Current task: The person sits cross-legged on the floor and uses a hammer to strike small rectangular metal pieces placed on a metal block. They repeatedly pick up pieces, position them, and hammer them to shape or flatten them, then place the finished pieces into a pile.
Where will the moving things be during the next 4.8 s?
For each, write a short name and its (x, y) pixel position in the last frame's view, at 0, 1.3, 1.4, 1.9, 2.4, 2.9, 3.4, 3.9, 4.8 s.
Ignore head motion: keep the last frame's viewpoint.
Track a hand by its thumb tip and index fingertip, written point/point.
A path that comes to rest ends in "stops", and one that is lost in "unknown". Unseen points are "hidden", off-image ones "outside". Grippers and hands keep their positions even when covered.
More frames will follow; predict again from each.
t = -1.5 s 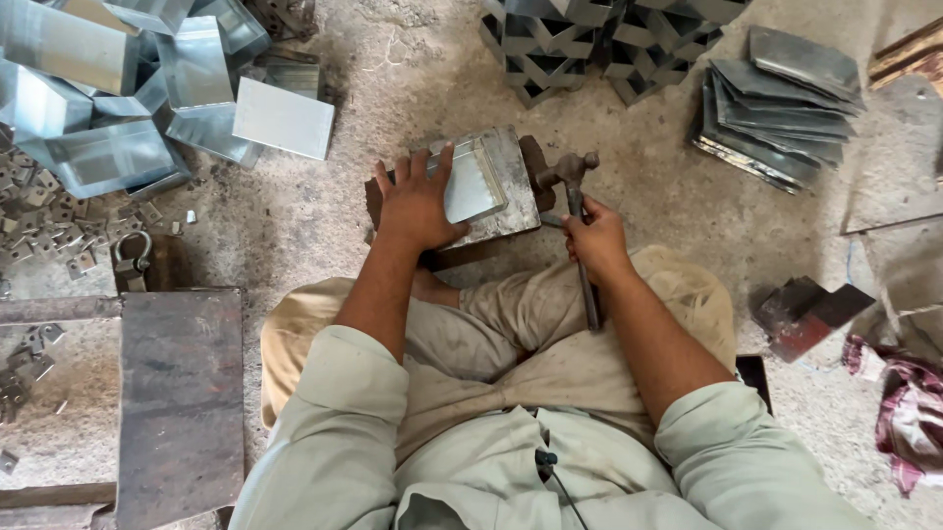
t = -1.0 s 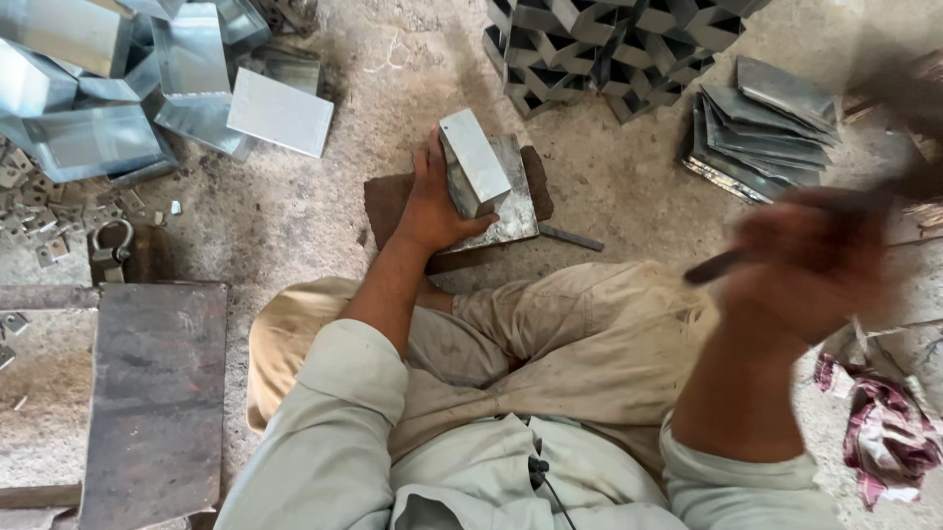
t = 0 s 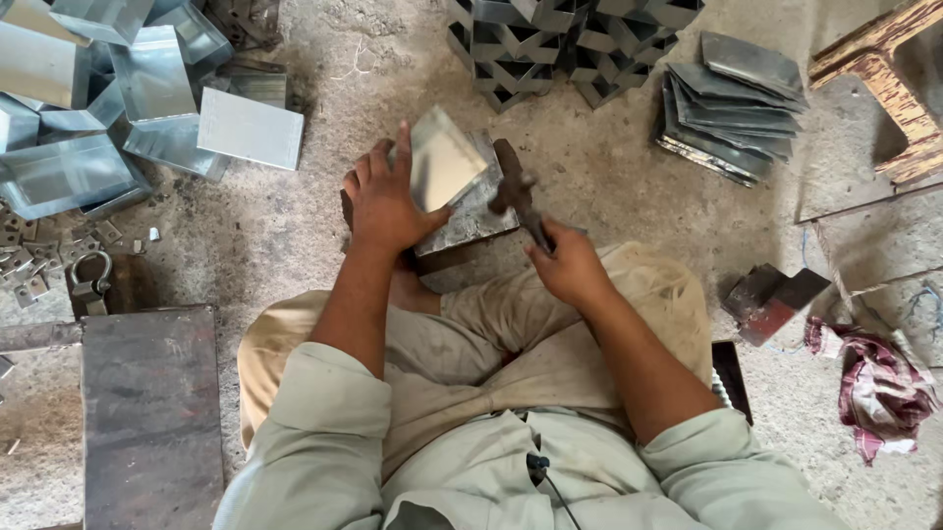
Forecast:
ball-peen hammer: (523, 206) (518, 223) (515, 214) (518, 220) (514, 227) (514, 227) (514, 227) (613, 116) (673, 86)
folded sheet-metal box: (442, 159) (425, 176) (414, 177) (5, 50) stops
folded sheet-metal box: hidden hidden outside outside outside outside (433, 197) (435, 179) (450, 173)
left hand: (447, 218)/(394, 123) (422, 231)/(401, 157) (402, 236)/(391, 163) (340, 114)/(308, 112) (397, 162)/(386, 157) (393, 153)/(380, 145) (417, 200)/(411, 189) (421, 162)/(430, 151) (408, 185)/(402, 169)
right hand: (526, 248)/(532, 223) (508, 236)/(520, 199) (507, 235)/(522, 195) (521, 209)/(531, 194) (575, 102)/(593, 42) outside (508, 210)/(526, 158) (600, 163)/(639, 117) (650, 138)/(693, 95)

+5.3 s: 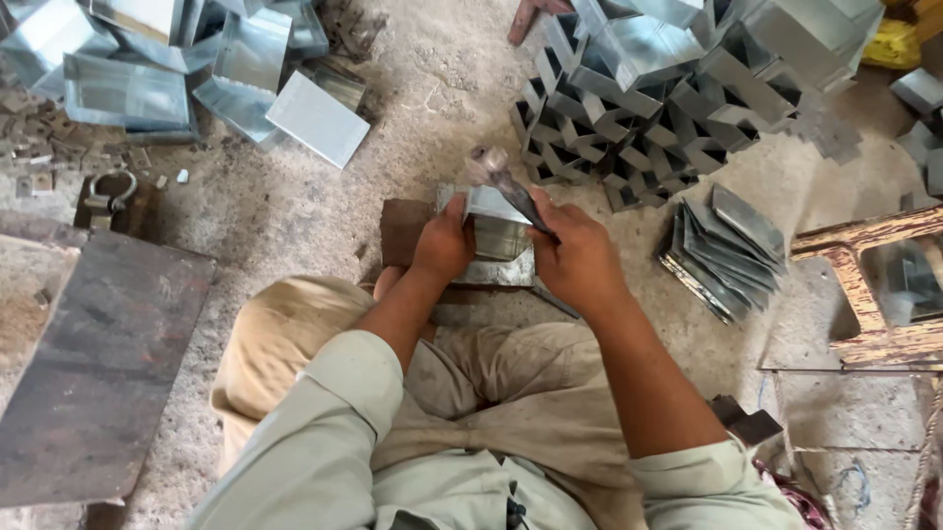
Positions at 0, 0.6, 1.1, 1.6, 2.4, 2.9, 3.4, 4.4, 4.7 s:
ball-peen hammer: (511, 191) (565, 205) (574, 279) (573, 275) (668, 256) (623, 256) (590, 243) (572, 277) (619, 243)
folded sheet-metal box: (498, 221) (510, 222) (481, 240) (503, 225) (513, 206) (517, 206) (459, 250) (461, 247) (481, 227)
left hand: (471, 222)/(464, 201) (472, 218)/(468, 199) (452, 219)/(461, 201) (512, 265)/(469, 191) (510, 259)/(475, 168) (503, 265)/(473, 165) (468, 233)/(439, 216) (430, 244)/(412, 180) (444, 221)/(464, 201)
right hand: (541, 226)/(547, 190) (560, 240)/(578, 204) (564, 287)/(562, 285) (560, 281)/(559, 285) (644, 285)/(668, 259) (615, 289)/(641, 258) (591, 274)/(608, 247) (559, 280)/(558, 282) (606, 274)/(636, 249)

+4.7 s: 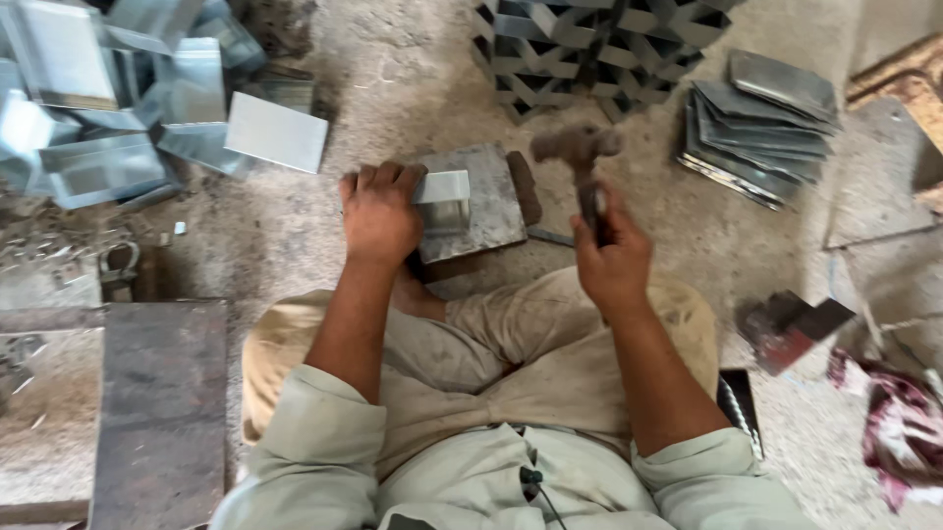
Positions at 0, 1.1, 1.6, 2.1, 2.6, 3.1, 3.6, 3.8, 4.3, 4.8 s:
ball-peen hammer: (585, 180) (790, 211) (552, 130) (580, 161) (540, 184) (558, 201) (535, 182) (581, 177) (855, 297) (537, 209)
folded sheet-metal box: (436, 202) (492, 199) (482, 190) (466, 190) (465, 193) (470, 201) (473, 207) (477, 206) (460, 168) (463, 167)
left hand: (405, 205)/(420, 178) (455, 201)/(451, 183) (438, 196)/(439, 166) (442, 177)/(452, 166) (442, 179)/(452, 169) (473, 213)/(452, 157) (463, 256)/(455, 166) (468, 256)/(453, 167) (481, 230)/(418, 149) (486, 226)/(422, 144)
right hand: (580, 217)/(606, 181) (752, 159)/(759, 161) (544, 182)/(572, 123) (580, 194)/(586, 192) (551, 218)/(554, 172) (557, 230)/(563, 202) (546, 213)/(549, 178) (581, 207)/(604, 165) (822, 263)/(834, 260) (538, 250)/(546, 200)

